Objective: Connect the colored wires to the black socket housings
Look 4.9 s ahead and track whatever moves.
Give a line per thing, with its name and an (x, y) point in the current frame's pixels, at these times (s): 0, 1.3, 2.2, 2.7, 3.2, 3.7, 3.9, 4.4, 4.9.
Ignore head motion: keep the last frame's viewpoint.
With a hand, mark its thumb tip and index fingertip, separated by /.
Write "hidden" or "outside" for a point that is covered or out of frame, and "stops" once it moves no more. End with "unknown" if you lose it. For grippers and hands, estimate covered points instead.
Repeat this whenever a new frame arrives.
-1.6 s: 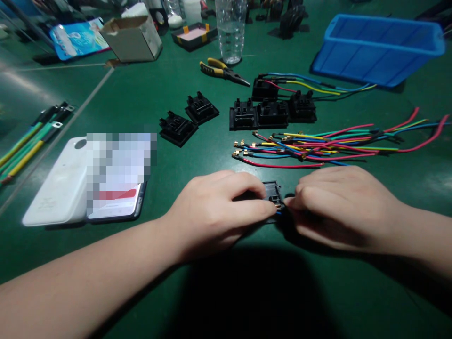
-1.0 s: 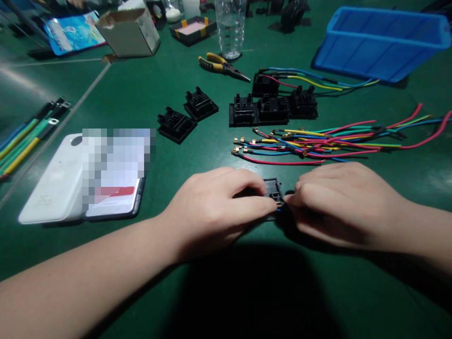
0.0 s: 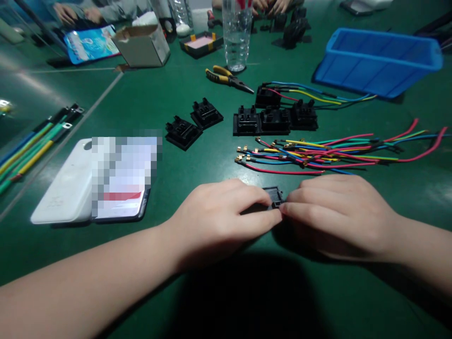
black socket housing: (268, 200) (257, 205) (256, 206) (257, 204) (256, 204) (259, 203) (259, 203) stops
blue wire with brass terminal: hidden (273, 209) (273, 209) (278, 210) (277, 209) (289, 208) (289, 209) (281, 210) (280, 213)
left hand: (264, 220)/(276, 216) (265, 207)/(271, 193) (266, 207)/(268, 199) (266, 207)/(266, 196) (265, 206)/(266, 197) (266, 207)/(266, 194) (266, 206)/(265, 194) (266, 207)/(267, 194) (268, 210)/(269, 195)
right hand: (291, 217)/(285, 219) (289, 218)/(275, 217) (289, 216)/(278, 216) (290, 215)/(281, 214) (293, 217)/(281, 218) (289, 214)/(287, 219) (291, 213)/(289, 220) (285, 216)/(285, 220) (281, 219)/(291, 214)

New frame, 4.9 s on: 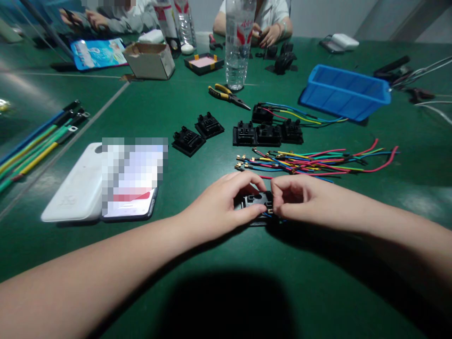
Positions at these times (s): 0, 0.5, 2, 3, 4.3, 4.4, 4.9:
blue wire with brass terminal: (274, 210) (272, 211) (310, 211) stops
dark wire with brass terminal: hidden hidden (282, 154) (278, 151) (364, 118) (353, 123) (299, 176)
right hand: (275, 215)/(282, 211) (268, 213)/(281, 210) (285, 165)/(287, 166) (280, 169)/(279, 166) (363, 111)/(371, 114) (348, 118)/(357, 119) (293, 174)/(302, 181)

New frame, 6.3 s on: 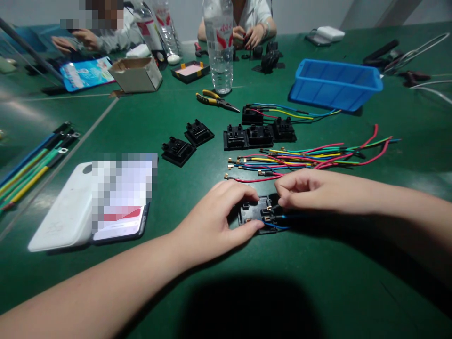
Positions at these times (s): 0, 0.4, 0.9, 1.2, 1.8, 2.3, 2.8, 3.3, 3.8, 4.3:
black socket housing: (257, 214) (259, 216) (263, 217) (266, 218) stops
left hand: (261, 223)/(257, 204) (251, 226)/(262, 209) (256, 229)/(262, 212) (259, 231)/(265, 219) stops
right hand: (278, 210)/(301, 205) (275, 213)/(300, 207) (270, 212)/(299, 207) (272, 216)/(301, 211) (274, 215)/(300, 215) stops

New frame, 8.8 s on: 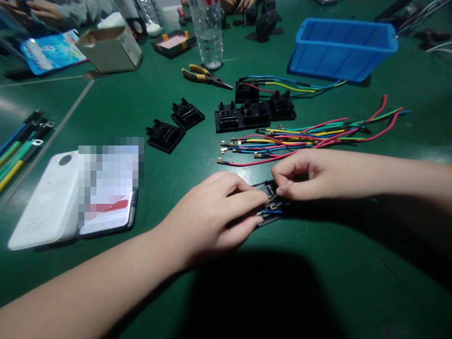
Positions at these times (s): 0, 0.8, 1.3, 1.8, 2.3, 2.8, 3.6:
left hand: (258, 216)/(266, 202) (258, 218)/(270, 201) (253, 215)/(266, 205) (258, 218)/(262, 203) (258, 217)/(257, 205) (258, 216)/(270, 204) (258, 218)/(271, 202)
right hand: (276, 199)/(296, 199) (274, 202)/(290, 210) unknown

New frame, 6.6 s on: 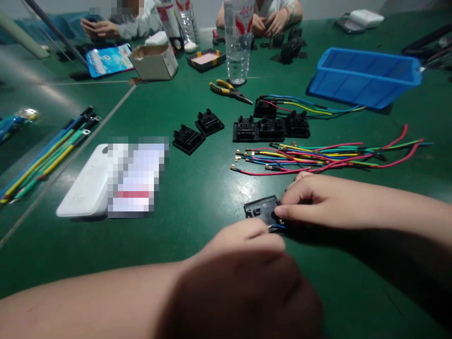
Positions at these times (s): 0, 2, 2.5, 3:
left hand: (305, 311)/(275, 296) (267, 243)/(274, 222) (278, 240)/(272, 221) (271, 231)/(264, 222)

